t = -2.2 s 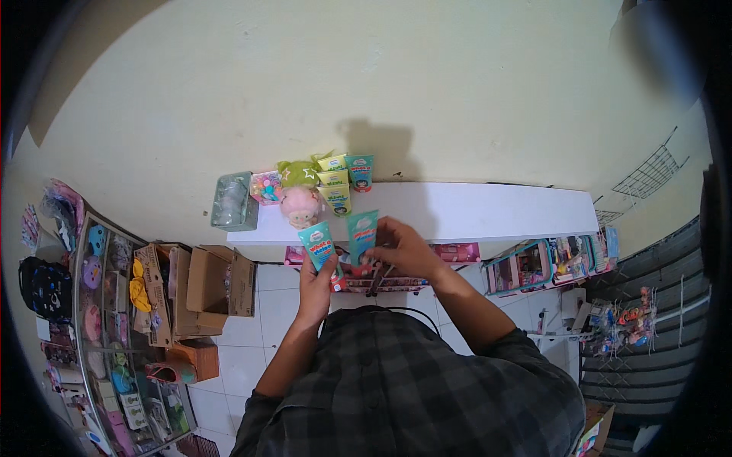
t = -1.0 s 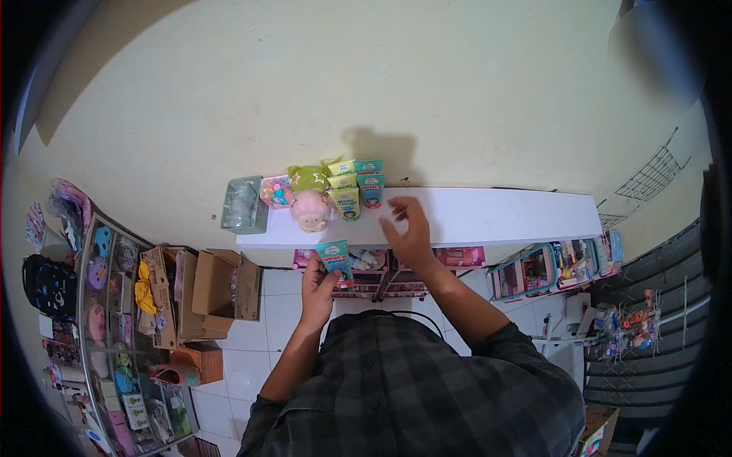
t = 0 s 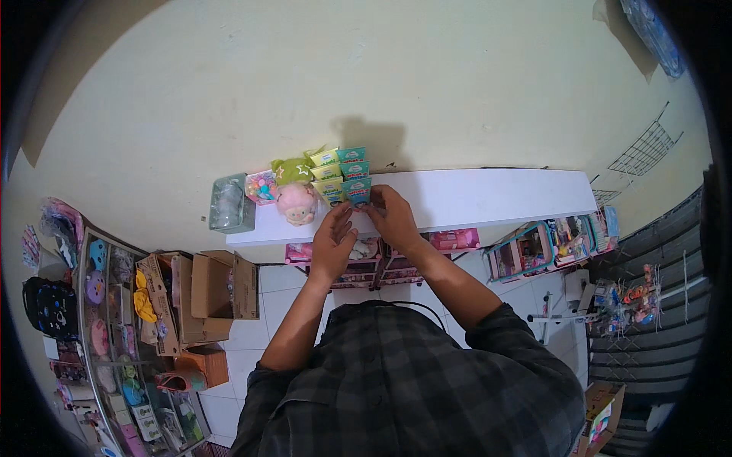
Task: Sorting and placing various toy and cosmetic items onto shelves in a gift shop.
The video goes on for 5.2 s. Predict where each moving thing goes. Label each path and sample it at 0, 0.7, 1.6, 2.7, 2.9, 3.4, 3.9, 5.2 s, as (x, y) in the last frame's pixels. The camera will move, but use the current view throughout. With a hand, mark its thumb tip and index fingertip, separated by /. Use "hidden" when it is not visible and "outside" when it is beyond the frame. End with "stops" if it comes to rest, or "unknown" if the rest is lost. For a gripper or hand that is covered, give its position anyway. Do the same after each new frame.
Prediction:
pink rolling cart: (435, 249) (435, 249) (435, 249) (435, 249) (435, 249) (435, 249) (437, 248) (489, 276)
left hand: (354, 231)/(347, 203) (347, 227)/(343, 203) (316, 158)/(318, 148) (330, 195)/(332, 185) (367, 282)/(371, 277) (402, 274)/(391, 261) (397, 263)/(378, 245) (466, 317)/(442, 294)
right hand: (367, 208)/(371, 191) (367, 203)/(371, 189) (363, 151)/(360, 143) (422, 163)/(420, 157) (459, 218)/(455, 220) (478, 246)/(484, 240) (464, 240)/(459, 234) (516, 282)/(508, 285)

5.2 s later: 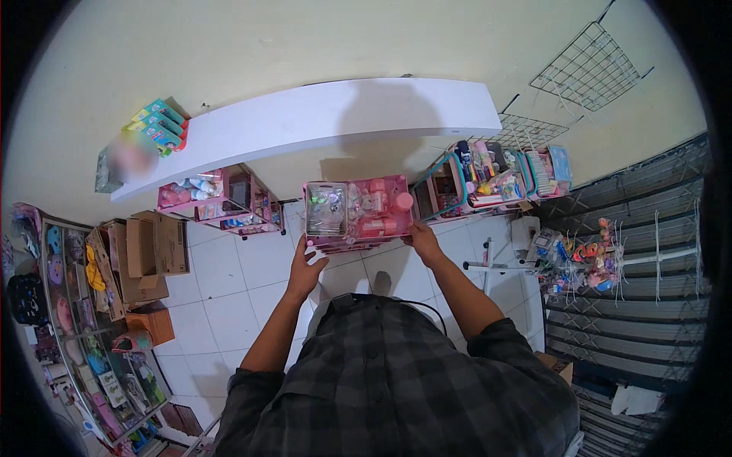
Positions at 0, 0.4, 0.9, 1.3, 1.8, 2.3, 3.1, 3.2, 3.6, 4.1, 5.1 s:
pink bottle: (400, 203) (400, 203) (406, 210) (417, 188) (416, 96) stops
pink bottle: (377, 197) (377, 197) (377, 197) (377, 197) (377, 197) (377, 197) (396, 182) (397, 166) (378, 104) stops
pink bottle: (377, 227) (377, 227) (377, 227) (392, 234) hidden hidden hidden hidden (394, 219) (316, 102) (328, 96)
left hand: (328, 259)/(305, 233) (331, 273)/(308, 245) (320, 248)/(307, 224) (377, 241)/(380, 224) (384, 239)/(385, 226) (385, 235)/(383, 228) (384, 235)/(383, 229) (384, 235)/(382, 229) (391, 228)/(388, 213) (326, 110)/(305, 94) (327, 252)/(321, 242)
right hand: (408, 222)/(401, 224) (412, 230)/(404, 227) (411, 220)/(419, 193) (416, 197)/(425, 171) (413, 97)/(424, 71) (386, 168)/(391, 151) (389, 190)/(406, 171) (390, 178)/(407, 153) (370, 115)/(391, 89) (369, 112)/(391, 88) (369, 253)/(368, 246)

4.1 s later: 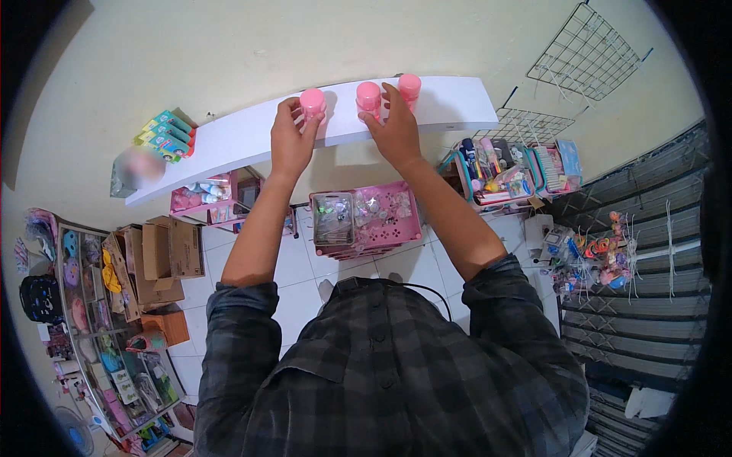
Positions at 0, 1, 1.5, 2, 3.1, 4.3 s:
small clear accessory packet: (371, 206) (371, 206) (367, 215) (326, 215) hidden hidden
left hand: (321, 113)/(301, 99) (331, 251)/(325, 241) (332, 243)/(325, 234) (331, 238)/(328, 227) (324, 212)/(324, 202) (320, 212)/(324, 207)
right hand: (362, 113)/(383, 88) (373, 253)/(372, 246) (374, 213)/(374, 210) (336, 217)/(329, 213) (341, 225)/(338, 219) (363, 206)/(365, 203)

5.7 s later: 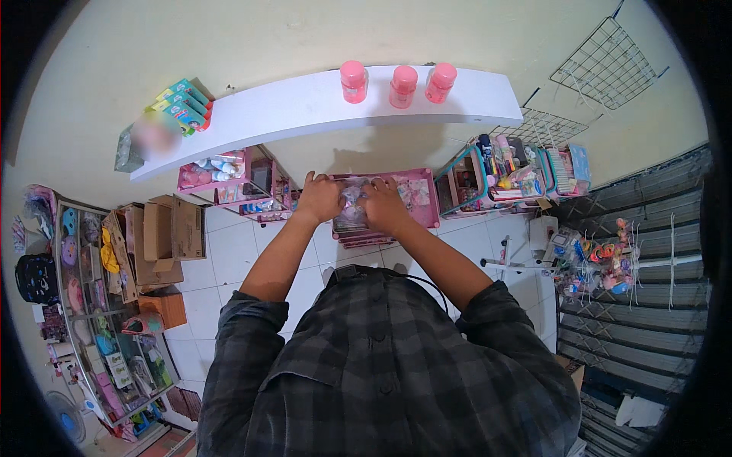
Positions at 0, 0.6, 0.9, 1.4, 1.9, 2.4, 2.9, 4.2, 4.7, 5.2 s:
right hand: (366, 208)/(365, 205) (354, 215)/(351, 205) (358, 211)/(352, 205) (355, 213)/(355, 205) (354, 210)/(355, 207) (404, 205)/(401, 198) (358, 212)/(358, 207) (381, 211)/(376, 194) (395, 199)/(397, 194) (381, 191)/(385, 178)

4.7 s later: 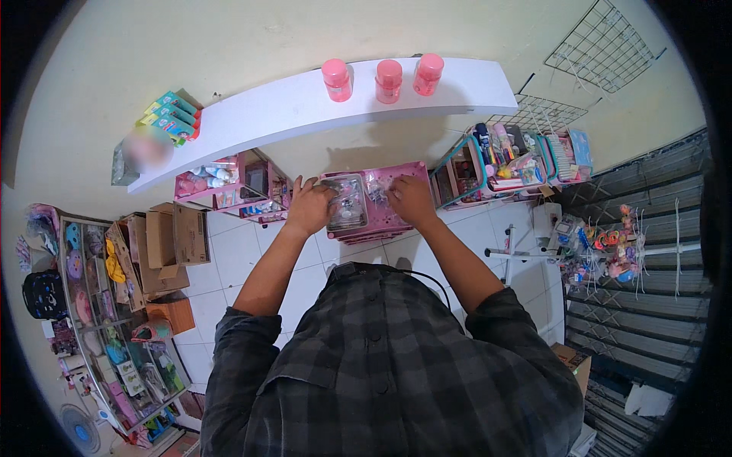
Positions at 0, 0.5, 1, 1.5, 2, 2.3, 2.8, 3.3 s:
small clear accessory packet: (376, 192) (375, 183) (342, 187) (333, 194) (347, 193) stops
left hand: (336, 208)/(334, 194) (333, 207)/(336, 193) (336, 210)/(335, 196) (331, 208)/(324, 189) (335, 196)/(331, 178) stops
right hand: (391, 194)/(393, 189) (377, 187)/(380, 174) (353, 181)/(352, 174) (340, 190)/(340, 189) (378, 167)/(376, 160) (401, 189)/(402, 182) (392, 187)/(394, 176) (402, 174)/(403, 171)

